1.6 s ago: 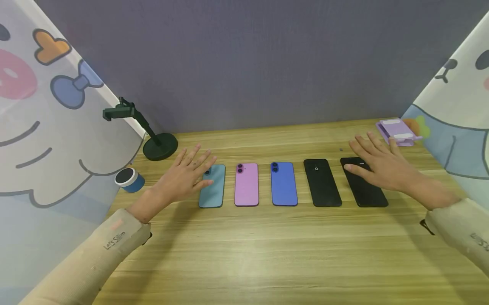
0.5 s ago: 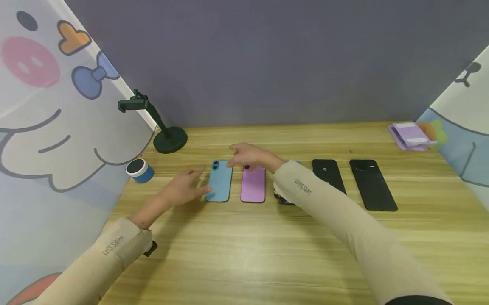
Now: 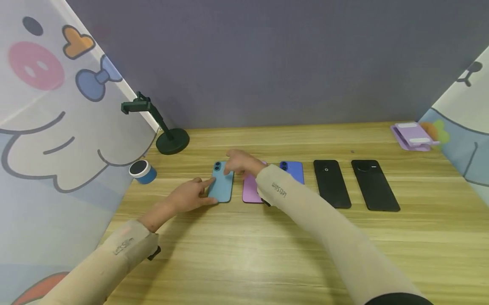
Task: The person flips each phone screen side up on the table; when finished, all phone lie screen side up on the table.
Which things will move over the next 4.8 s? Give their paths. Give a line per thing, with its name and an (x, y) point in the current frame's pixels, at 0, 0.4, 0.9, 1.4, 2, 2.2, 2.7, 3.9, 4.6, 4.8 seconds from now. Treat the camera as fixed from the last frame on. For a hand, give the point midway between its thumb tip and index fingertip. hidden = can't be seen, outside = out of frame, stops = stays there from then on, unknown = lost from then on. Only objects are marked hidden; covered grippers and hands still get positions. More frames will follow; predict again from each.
left hand: (213, 191) (214, 192) (214, 193) (214, 193) (214, 193) (213, 193) (213, 192) (228, 194) stops

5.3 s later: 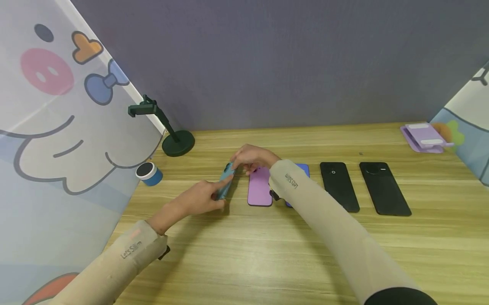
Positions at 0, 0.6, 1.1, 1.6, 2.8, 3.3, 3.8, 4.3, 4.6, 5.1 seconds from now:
teal smartphone: (225, 181) (221, 179) (223, 175) (221, 174) (222, 168) (222, 171) (222, 174) (222, 178) (223, 181) (224, 182)
left hand: (226, 190) (220, 184) (215, 180) (210, 175) (210, 175) (211, 178) (212, 181) (211, 185) (212, 188) (213, 189)
right hand: (227, 166) (226, 157) (233, 153) (233, 157) (228, 154) (226, 156) (228, 161) (229, 166) (229, 168) (230, 169)

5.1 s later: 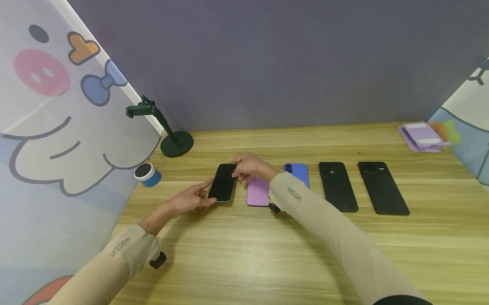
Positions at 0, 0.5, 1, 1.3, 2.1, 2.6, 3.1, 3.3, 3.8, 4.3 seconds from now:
left hand: (212, 190) (213, 191) (215, 193) (216, 194) (216, 196) (216, 196) (217, 195) (217, 195) (216, 195) (222, 187)

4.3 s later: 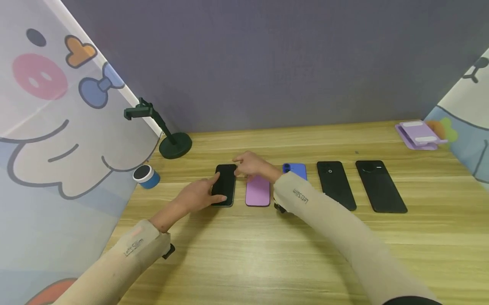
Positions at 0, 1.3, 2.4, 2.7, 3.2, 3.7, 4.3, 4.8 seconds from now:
left hand: (220, 187) (252, 197) (251, 196) (251, 195) (252, 196) (252, 195) (266, 193) (272, 195)
right hand: (232, 168) (261, 171) (260, 165) stops

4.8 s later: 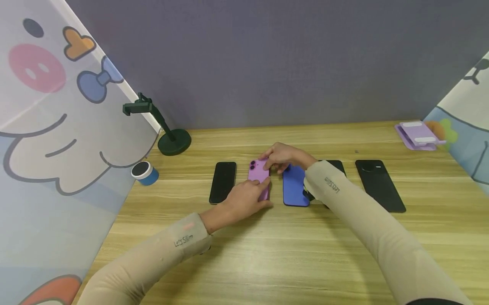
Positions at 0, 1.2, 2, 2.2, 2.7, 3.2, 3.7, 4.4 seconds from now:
pink smartphone: (259, 180) (259, 177) (253, 174) (251, 172) (250, 174) (253, 174) (254, 172) (254, 166)
left hand: (272, 193) (264, 187) (255, 180) (251, 179) (244, 175) (241, 174) (243, 174) (242, 170)
right hand: (260, 165) (259, 162) (257, 155) (256, 153) (264, 154) (269, 156) (268, 155) (263, 152)

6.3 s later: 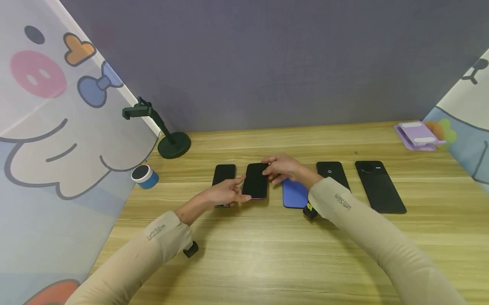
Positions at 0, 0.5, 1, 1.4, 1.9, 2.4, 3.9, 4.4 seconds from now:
left hand: (248, 187) (248, 189) (249, 191) (250, 191) (251, 195) stops

